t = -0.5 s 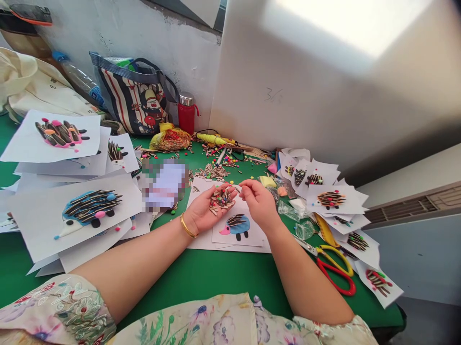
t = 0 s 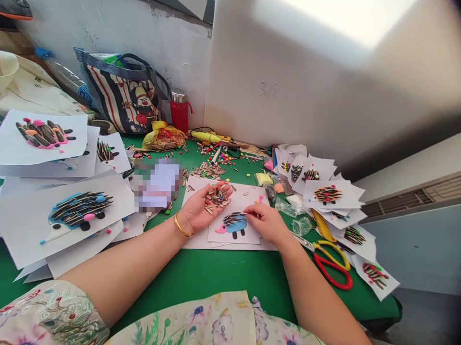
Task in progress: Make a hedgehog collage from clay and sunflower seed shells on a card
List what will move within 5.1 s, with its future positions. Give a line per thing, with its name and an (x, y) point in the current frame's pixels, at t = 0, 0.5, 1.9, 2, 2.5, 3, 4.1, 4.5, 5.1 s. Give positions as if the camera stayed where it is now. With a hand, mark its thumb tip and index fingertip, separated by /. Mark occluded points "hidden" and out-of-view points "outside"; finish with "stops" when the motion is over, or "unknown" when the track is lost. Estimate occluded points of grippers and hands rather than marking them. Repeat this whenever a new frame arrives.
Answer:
single sunflower seed shell: hidden hidden hidden hidden hidden hidden hidden (244, 204) (243, 214)
right hand: (249, 215)/(244, 215) (246, 216)/(240, 217) (226, 197)/(217, 195) (229, 194)/(221, 192) (217, 193)/(213, 193) (231, 186)/(228, 184) (224, 185)/(218, 187) (249, 204)/(246, 203) (248, 215)/(246, 216)

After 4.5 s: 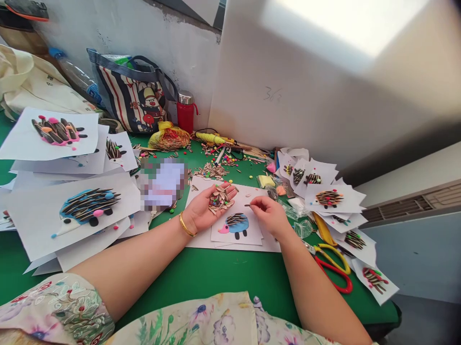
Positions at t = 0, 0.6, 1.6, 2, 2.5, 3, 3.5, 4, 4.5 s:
handful of sunflower seed shells: (220, 198) (219, 199) (220, 199) (219, 199) (218, 200) (207, 198) (206, 160) hidden hidden
single sunflower seed shell: (247, 205) (245, 215) (242, 216) hidden hidden hidden hidden hidden hidden
left hand: (218, 186)/(227, 183) (218, 186)/(227, 183) (218, 186)/(227, 183) (218, 186)/(226, 183) (218, 186)/(226, 183) (212, 187)/(211, 187) (211, 150)/(211, 152) (225, 162)/(225, 160) (227, 160)/(230, 162)
right hand: (252, 206)/(249, 205) (251, 216)/(248, 217) (250, 217)/(244, 218) (254, 210)/(248, 211) (251, 208)/(245, 207) stops

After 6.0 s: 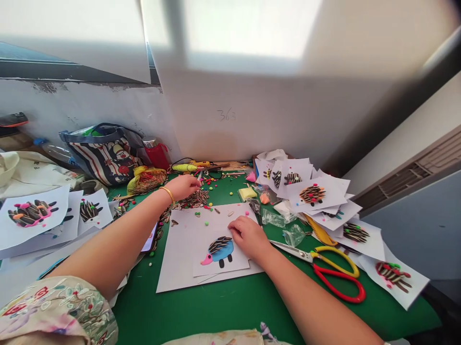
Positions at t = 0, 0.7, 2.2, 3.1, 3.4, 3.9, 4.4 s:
handful of sunflower seed shells: hidden (197, 197) (182, 184) (178, 194) (179, 208) (180, 216) hidden
left hand: (199, 189)/(200, 190) (212, 199)/(208, 193) (178, 167)/(182, 177) (177, 184)/(173, 189) (178, 197)/(174, 200) (182, 204)/(177, 209) unknown
right hand: (233, 229)/(229, 230) (234, 229)/(229, 230) (234, 230)/(228, 231) (234, 231)/(228, 231) (234, 231)/(228, 232) (194, 235)/(187, 235) (173, 222)/(170, 223)

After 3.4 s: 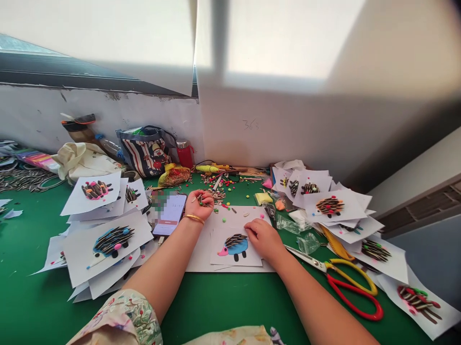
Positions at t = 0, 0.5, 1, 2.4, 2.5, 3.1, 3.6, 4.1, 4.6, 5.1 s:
handful of sunflower seed shells: (202, 200) (203, 207) hidden (207, 209) (206, 210) (204, 215) stops
single sunflower seed shell: hidden hidden hidden hidden hidden (204, 200) (241, 225) (236, 247) (231, 248) (231, 249)
right hand: (249, 228)/(244, 229) (216, 224)/(210, 223) (199, 211)/(196, 211) (213, 206)/(209, 209) (213, 202)/(208, 203) (205, 200)/(208, 200) (242, 229)/(242, 224) (241, 249)/(237, 250) (237, 249)/(233, 250) (234, 248)/(233, 251)

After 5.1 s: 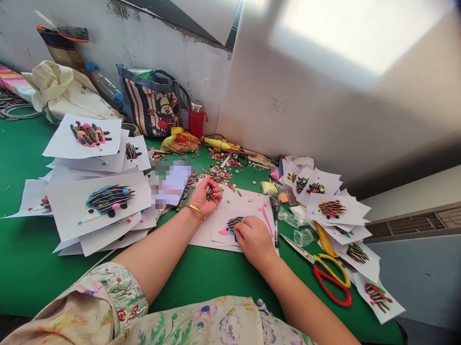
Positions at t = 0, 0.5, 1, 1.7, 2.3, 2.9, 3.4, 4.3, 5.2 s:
single sunflower seed shell: hidden hidden hidden hidden hidden (217, 181) (244, 227) (240, 229) (238, 228)
left hand: (213, 177)/(210, 183) (212, 178)/(213, 180) (208, 177)/(220, 174) stops
right hand: (237, 228)/(235, 231) (238, 225)/(234, 225) (217, 194)/(212, 194) (222, 191)/(213, 186) (222, 189)/(213, 185) (228, 189)/(219, 188) (248, 229)/(247, 228) (246, 231)/(242, 228) (243, 228)/(237, 228)

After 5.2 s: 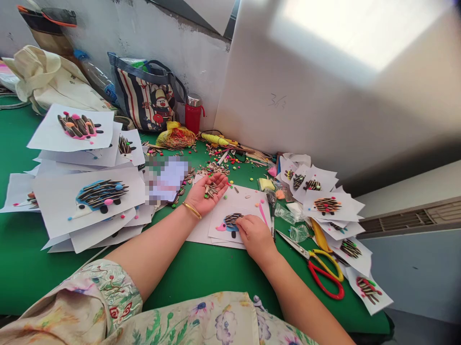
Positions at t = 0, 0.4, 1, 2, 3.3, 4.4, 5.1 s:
single sunflower seed shell: hidden hidden hidden (215, 182) (242, 222) (238, 222) hidden
right hand: (240, 224)/(233, 224) (239, 224)/(234, 224) (214, 196)/(211, 197) (224, 183)/(218, 180) (249, 224)/(244, 224) (243, 222)/(237, 222) (218, 188)/(211, 186)

